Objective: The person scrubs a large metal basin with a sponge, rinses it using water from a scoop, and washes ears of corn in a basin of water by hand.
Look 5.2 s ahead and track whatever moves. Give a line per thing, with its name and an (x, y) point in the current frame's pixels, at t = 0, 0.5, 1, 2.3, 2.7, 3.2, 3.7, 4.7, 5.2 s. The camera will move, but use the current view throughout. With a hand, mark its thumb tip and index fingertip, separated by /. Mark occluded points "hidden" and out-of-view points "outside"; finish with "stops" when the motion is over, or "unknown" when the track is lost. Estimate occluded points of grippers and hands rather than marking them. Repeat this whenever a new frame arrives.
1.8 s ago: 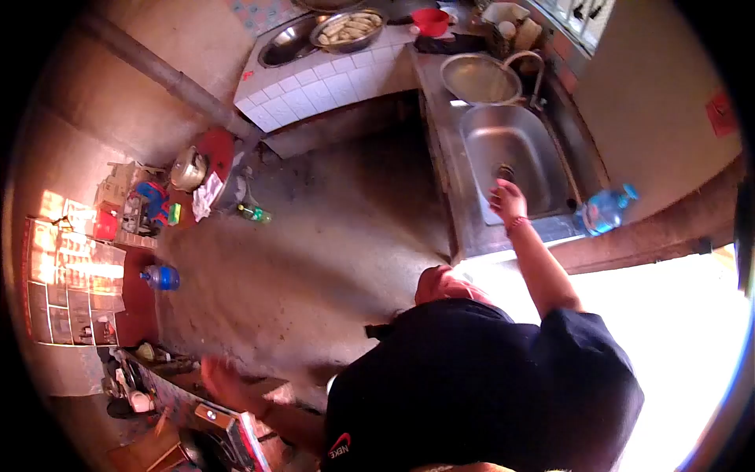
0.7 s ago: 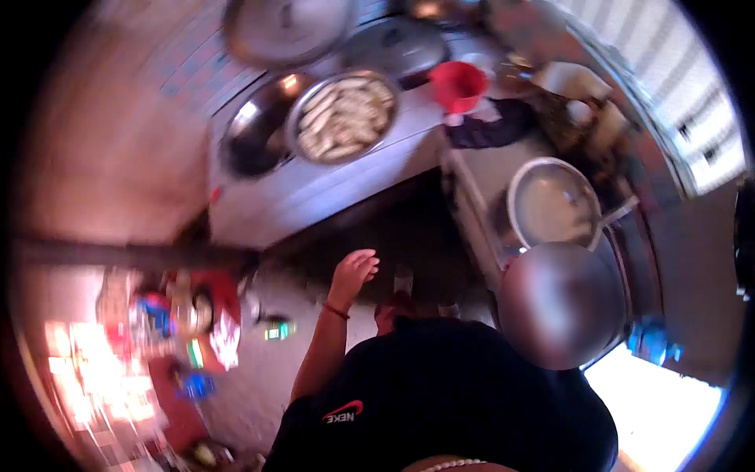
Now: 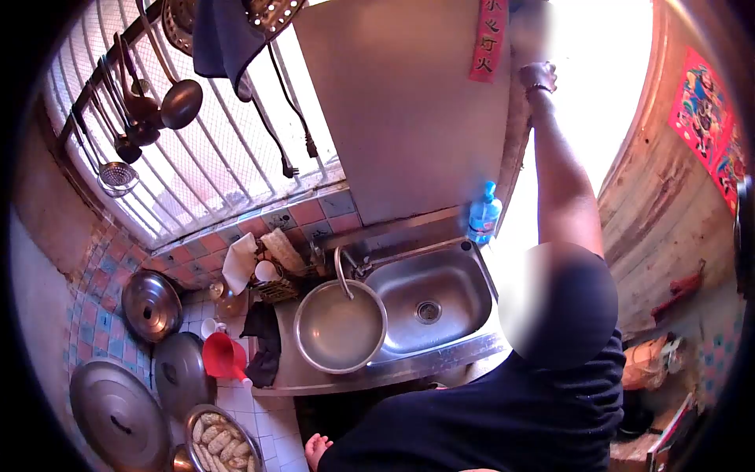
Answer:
metal ladle with long handle: outside outside outside (235, 402) (297, 331) (309, 341) (208, 440) outside (152, 436)
left hand: (319, 435)/(317, 431) (331, 445)/(327, 442) outside (249, 449)/(249, 446) (302, 379)/(295, 374) (315, 386)/(315, 384) outside outside outside
right hand: (524, 65)/(544, 47) (471, 77)/(473, 68) (252, 410)/(246, 411) (412, 403)/(412, 398) (477, 380)/(478, 375) (473, 377)/(473, 371) (410, 391)/(410, 386) (302, 414)/(301, 408) (275, 291)/(275, 285)

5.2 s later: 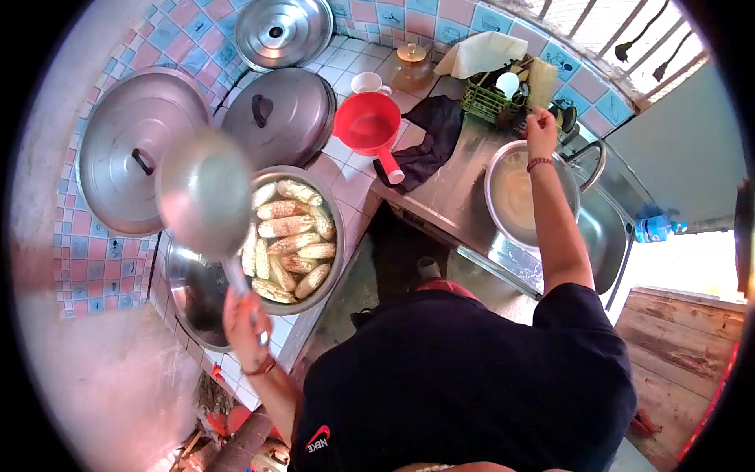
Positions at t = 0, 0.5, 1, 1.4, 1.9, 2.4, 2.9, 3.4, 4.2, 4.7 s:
metal ladle with long handle: (204, 195) (379, 104) (366, 111) (431, 107) (452, 133) stops
red plastic scoop: (368, 124) (368, 124) (368, 124) (368, 124) (368, 124) (350, 111) (174, 337) (173, 380) (169, 368) (169, 374)
yellow loofah sponge: (541, 84) (541, 82) (572, 58) (570, 106) (581, 148) (550, 125) (200, 232) (221, 280) (216, 272) (217, 326)
left hand: (247, 300)/(239, 279) (389, 173)/(391, 175) (384, 167)/(388, 170) (433, 180)/(435, 173) (437, 183)/(441, 183) (378, 159)/(381, 161) (208, 368)/(210, 360) (197, 395)/(201, 387) (191, 385)/(198, 377) (192, 391)/(197, 383)
right hand: (529, 115)/(532, 110) (543, 91)/(551, 93) (576, 68)/(576, 68) (579, 119)/(580, 109) (586, 160)/(590, 147) (559, 140)/(553, 116) (202, 238)/(197, 220) (228, 284)/(222, 279) (218, 276)/(222, 273) (218, 328)/(221, 326)

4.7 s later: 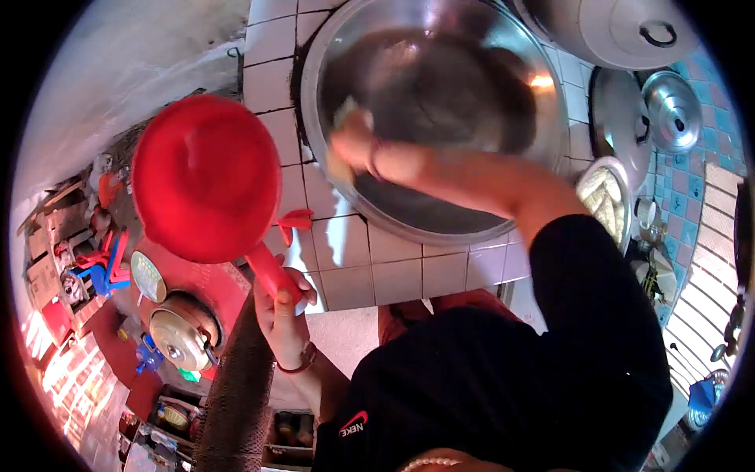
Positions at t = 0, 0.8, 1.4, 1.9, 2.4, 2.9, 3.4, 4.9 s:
red plastic scoop: (205, 179) (490, 133) (287, 71) (198, 170) (169, 204) (169, 182) (201, 179) (209, 172)
yellow loofah sponge: (346, 142) (544, 136) (411, 40) (450, 90) (116, 202) (296, 121) (331, 90) (462, 11)
left hand: (282, 296)/(280, 258) (469, 192)/(465, 167) (291, 200)/(284, 179) (230, 225)/(223, 211) (224, 241)/(214, 220) (213, 239)/(213, 224) (230, 237)/(228, 227) (238, 241)/(235, 228)
right hand: (348, 148)/(350, 148) (533, 141)/(560, 133) (412, 46)/(411, 37) (447, 106)/(444, 86) (125, 201)/(93, 153) (320, 123)/(312, 85) (333, 120)/(343, 84) (439, 34)/(442, 32)

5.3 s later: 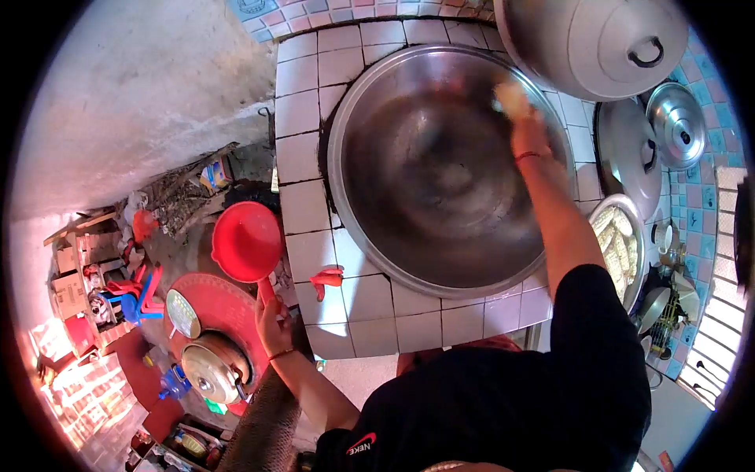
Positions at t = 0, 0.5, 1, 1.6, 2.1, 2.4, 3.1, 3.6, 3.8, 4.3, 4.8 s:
red plastic scoop: (248, 242) (238, 258) (235, 253) (247, 247) (246, 248) (251, 258) (464, 336) (620, 413) (608, 436) (608, 435) (612, 426)
yellow loofah sponge: (511, 99) (252, 210) (504, 138) (439, 122) (419, 151) (406, 174) (459, 278) (591, 446) (570, 467) (583, 466) (600, 447)
left hand: (274, 300)/(270, 287) (273, 313)/(267, 298) (265, 311)/(264, 305) (275, 306)/(271, 296) (273, 307)/(271, 299) (275, 314)/(272, 308) (422, 415)/(421, 390) (601, 442)/(602, 433) (604, 445)/(601, 442) (612, 429)/(607, 434) (611, 420)/(607, 425)
right hand: (507, 123)/(505, 110) (271, 243)/(259, 209) (500, 155)/(508, 147) (423, 122)/(430, 110) (446, 157)/(443, 153) (426, 187)/(425, 174) (517, 377)/(521, 347) (589, 455)/(592, 450) outside/(575, 470) (585, 470)/(587, 468) (603, 449)/(603, 448)

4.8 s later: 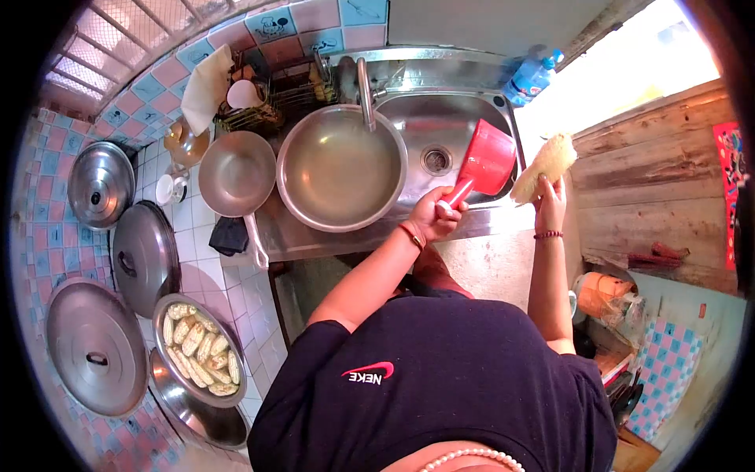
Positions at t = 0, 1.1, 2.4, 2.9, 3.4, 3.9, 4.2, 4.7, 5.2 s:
red plastic scoop: (487, 158) (414, 159) stops
yellow loofah sponge: (544, 168) (462, 167) stops
small steel basin: (342, 168) (340, 171) (269, 460) (247, 456) (243, 457) (230, 464) outside outside (318, 244)
left hand: (452, 190)/(465, 195) (357, 220)/(348, 211) (301, 471)/(294, 466) (272, 467)/(268, 464) (266, 469)/(261, 463) outside/(242, 470) outside outside (311, 307)/(306, 293)
right hand: (542, 177)/(547, 165) (381, 142)/(373, 140) (273, 440)/(264, 416) (323, 359)/(321, 344) (329, 356)/(327, 343) (363, 333)/(359, 324) (385, 328)/(382, 318) (427, 299)/(427, 283) (404, 117)/(395, 99)

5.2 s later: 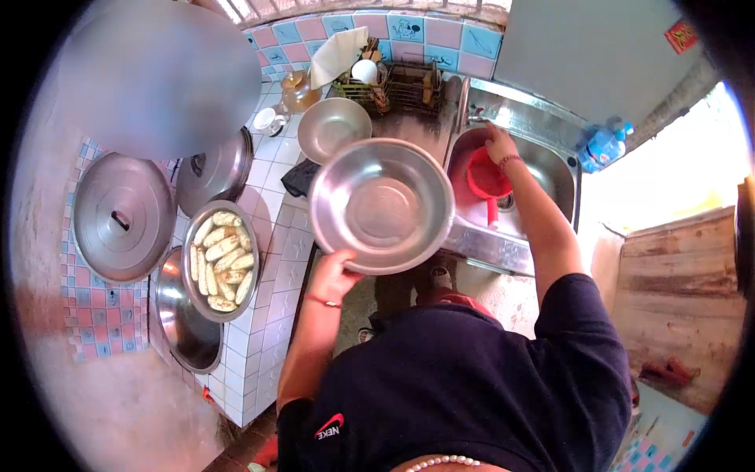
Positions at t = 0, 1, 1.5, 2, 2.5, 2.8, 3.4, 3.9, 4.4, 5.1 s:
small steel basin: (381, 205) (412, 160) stops
pale husked ear of corn: hidden hidden hidden hidden hidden hidden (210, 248) (194, 258) (193, 265) (206, 259)
left hand: (350, 252)/(350, 242) (379, 214)/(381, 212) (215, 298)/(209, 293) (214, 281)/(193, 264) (214, 272)/(197, 257) (193, 263)/(197, 253) (195, 251)/(194, 249) (179, 249)/(182, 247) (179, 273)/(181, 265) (198, 268)/(203, 267)
right hand: (488, 140)/(486, 124) (485, 146)/(483, 134) (284, 254)/(274, 257) (223, 259)/(224, 252) (220, 261)/(232, 250) (217, 253)/(227, 246) (208, 240)/(217, 246) (201, 275)/(220, 272) (199, 245)/(206, 254) (203, 226)/(203, 228)

